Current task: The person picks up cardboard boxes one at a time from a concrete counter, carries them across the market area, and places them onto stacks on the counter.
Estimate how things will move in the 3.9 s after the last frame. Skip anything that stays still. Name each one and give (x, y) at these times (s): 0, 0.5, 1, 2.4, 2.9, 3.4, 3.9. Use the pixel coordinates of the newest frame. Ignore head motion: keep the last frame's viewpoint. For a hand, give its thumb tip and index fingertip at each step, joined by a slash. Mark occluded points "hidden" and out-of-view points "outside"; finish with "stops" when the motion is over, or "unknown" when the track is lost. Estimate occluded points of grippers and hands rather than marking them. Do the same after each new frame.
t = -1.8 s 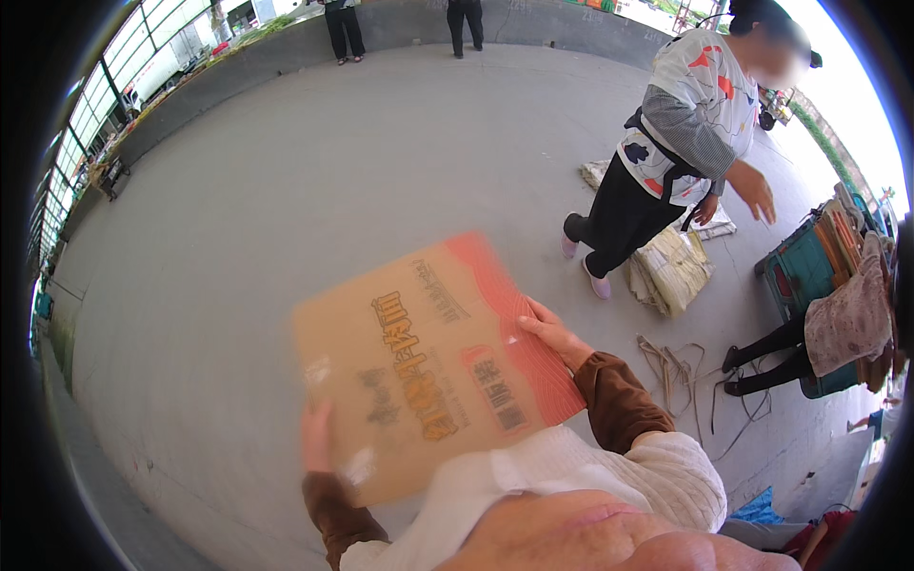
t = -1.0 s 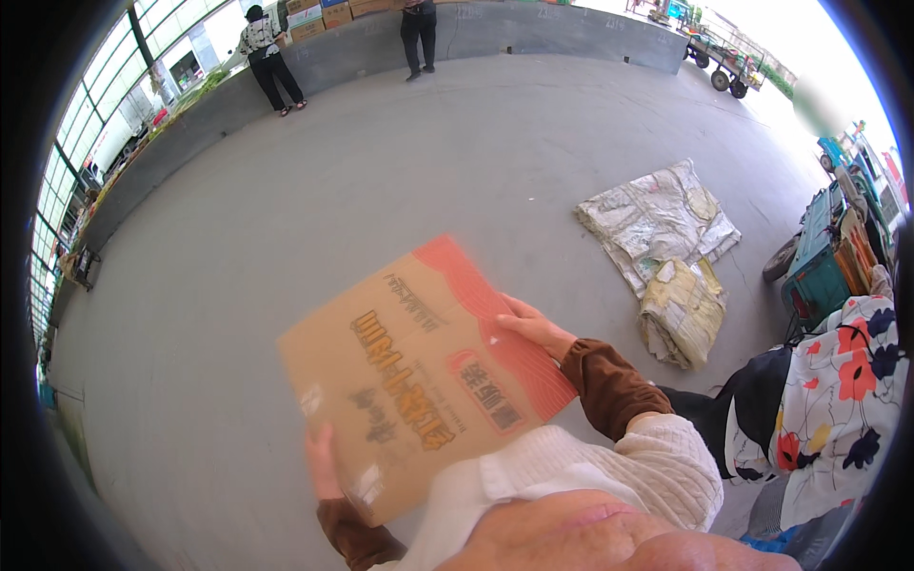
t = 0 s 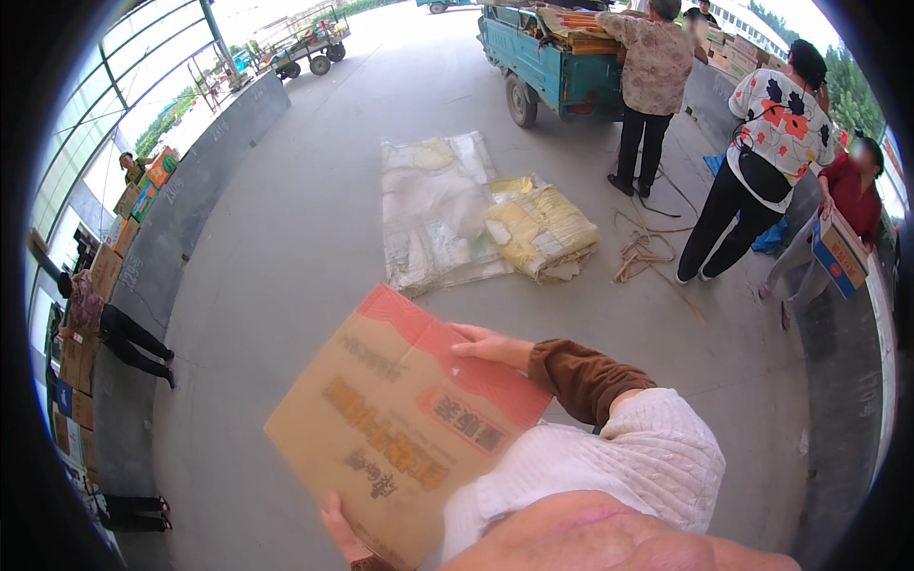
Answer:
brown instant noodle carton with red wavy edge: (400, 418) (337, 377) (297, 346) (266, 278) (278, 267) (278, 271) (271, 281)
left hand: (333, 498)/(330, 487) (282, 444)/(289, 439) (243, 387)/(250, 382) (222, 311)/(228, 313) (233, 298)/(237, 297) (231, 306)/(237, 308) (227, 324)/(232, 326)
right hand: (455, 351)/(445, 329) (379, 316)/(380, 299) (338, 304)/(350, 290) (297, 246)/(307, 237) (314, 235)/(324, 227) (317, 235)/(326, 228) (306, 239)/(312, 233)

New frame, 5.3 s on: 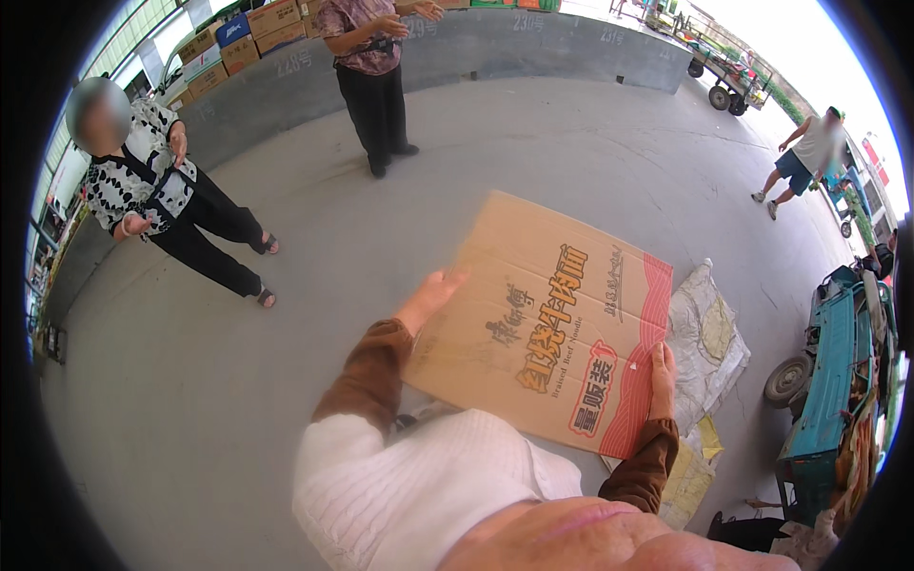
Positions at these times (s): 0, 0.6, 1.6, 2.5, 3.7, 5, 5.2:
brown instant noodle carton with red wavy edge: (546, 325) (539, 325) (540, 329) (455, 268) (431, 173) (460, 136) (457, 139)
left hand: (465, 271)/(463, 275) (427, 278)/(436, 283) (434, 283)/(440, 284) (358, 266)/(357, 260) (364, 201)/(357, 203) (427, 169)/(414, 176) (418, 176)/(408, 179)
right hand: (658, 344)/(654, 338) (645, 334)/(638, 321) (640, 340)/(640, 327) (553, 255)/(558, 238) (492, 140)/(490, 132) (488, 102)/(478, 97) (487, 106)/(478, 99)

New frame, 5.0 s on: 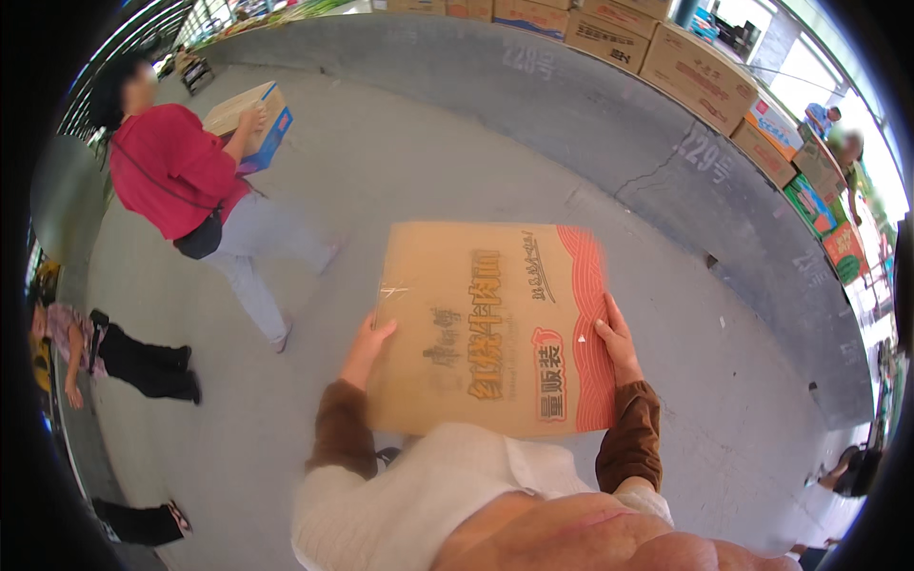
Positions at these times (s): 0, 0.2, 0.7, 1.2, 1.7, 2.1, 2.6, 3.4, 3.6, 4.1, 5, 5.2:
brown instant noodle carton with red wavy edge: (493, 325) (510, 326) (493, 208) (564, 150) (648, 69) (681, 59) (663, 42) (661, 44) (661, 42) (665, 46) (677, 58) (677, 58)
left hand: (392, 321)/(389, 309) (396, 313)/(395, 302) (448, 225)/(452, 225) (521, 147)/(525, 146) (599, 31)/(604, 34) outside outside outside outside (626, 5)/(618, 9) (609, 196)/(604, 186) (593, 283)/(578, 282)
right hand: (599, 320)/(607, 296) (598, 322)/(608, 297) (610, 288)/(624, 275) (678, 215)/(690, 202) (759, 126)/(766, 119) (782, 84)/(782, 77) (750, 52)/(748, 48) (723, 48)/(720, 43) (721, 49)/(718, 44) (715, 54)/(712, 50) (730, 73)/(730, 67) (710, 73)/(708, 64)

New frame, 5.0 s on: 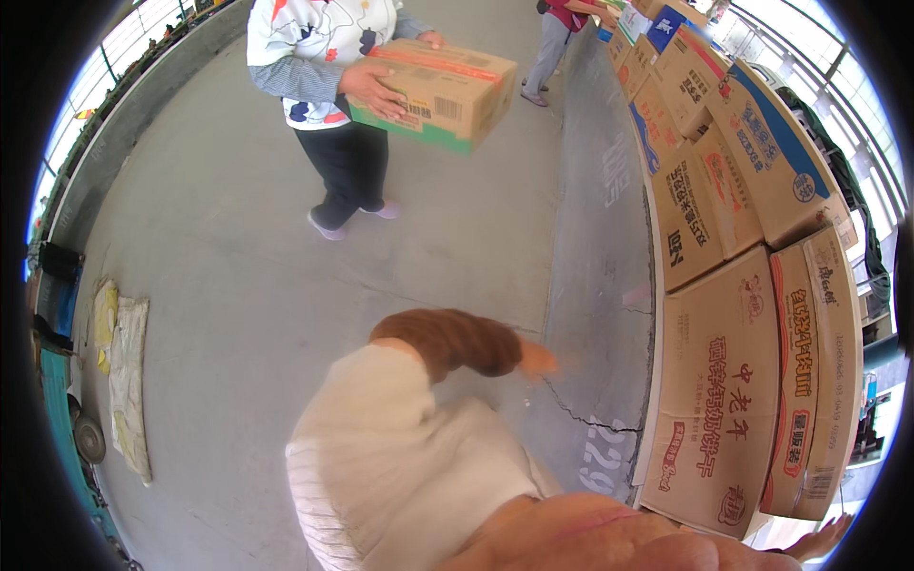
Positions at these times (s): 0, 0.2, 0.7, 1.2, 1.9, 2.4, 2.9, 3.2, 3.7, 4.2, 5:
left hand: (535, 386)/(554, 375) (410, 392)/(415, 376) (295, 443)/(293, 441) (329, 495)/(327, 496) (239, 423)/(237, 422) (253, 391)/(252, 389) (213, 350)/(213, 353) (244, 354)/(244, 357) (160, 264)/(160, 270) (165, 232)/(166, 237) (115, 207)/(118, 216)
right hand: (819, 524)/(830, 517) (806, 493)/(826, 480) (374, 389)/(362, 374) (372, 399)/(363, 389) (283, 388)/(279, 375) (271, 349)/(271, 343) (258, 215)/(259, 212) (217, 182)/(216, 182) (278, 177)/(281, 177) (231, 133)/(231, 136) (189, 132)/(191, 134)

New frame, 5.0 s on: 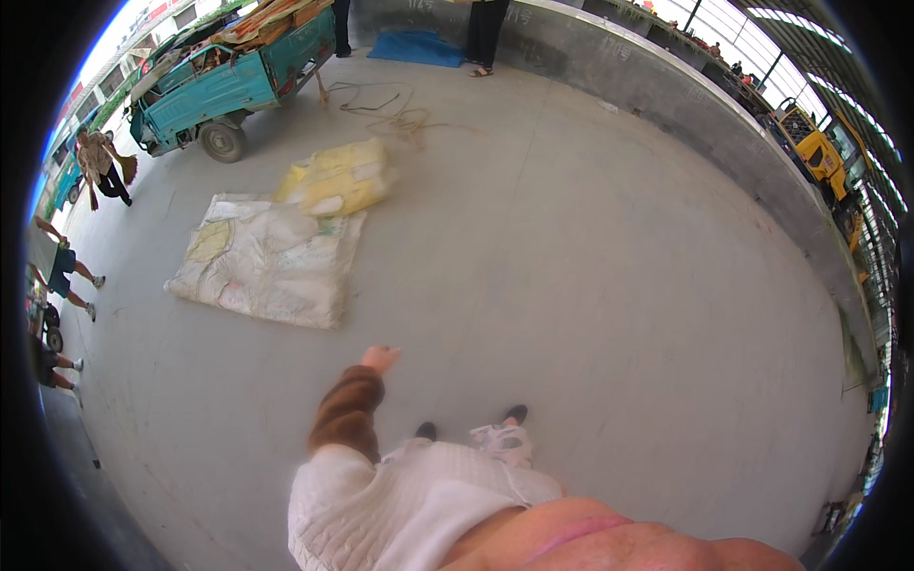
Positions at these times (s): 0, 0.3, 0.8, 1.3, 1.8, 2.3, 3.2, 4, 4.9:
left hand: (399, 353)/(390, 356) (460, 322)/(448, 324) (472, 363)/(456, 372) (551, 161)/(540, 172) (551, 201)/(541, 216) (555, 170)/(546, 181) (560, 121)/(553, 129) (494, 65)/(493, 72) (492, 64)/(491, 68)
right hand: (546, 486)/(546, 483) (594, 440)/(592, 441) (613, 292)/(613, 292) (636, 263)/(635, 273) (655, 212)/(656, 220) (630, 166)/(630, 173) (586, 78)/(588, 83) (554, 78)/(558, 81) (478, 36)/(476, 39)

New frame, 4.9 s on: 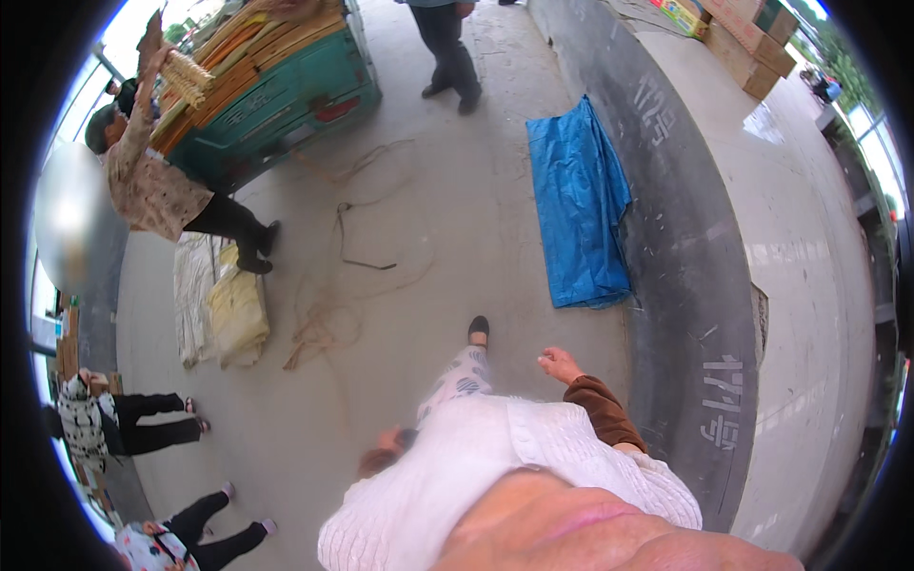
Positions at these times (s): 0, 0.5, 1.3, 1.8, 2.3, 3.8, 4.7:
left hand: (403, 434)/(400, 432) (463, 209)/(460, 214) (476, 212)/(473, 216) (491, 94)/(490, 97) (517, 68)/(516, 70) (484, 4)/(483, 6) outside
right hand: (542, 360)/(546, 353) (600, 306)/(604, 306) (688, 98)/(693, 96) (699, 105)/(704, 107) (723, 116)/(728, 125) outside outside

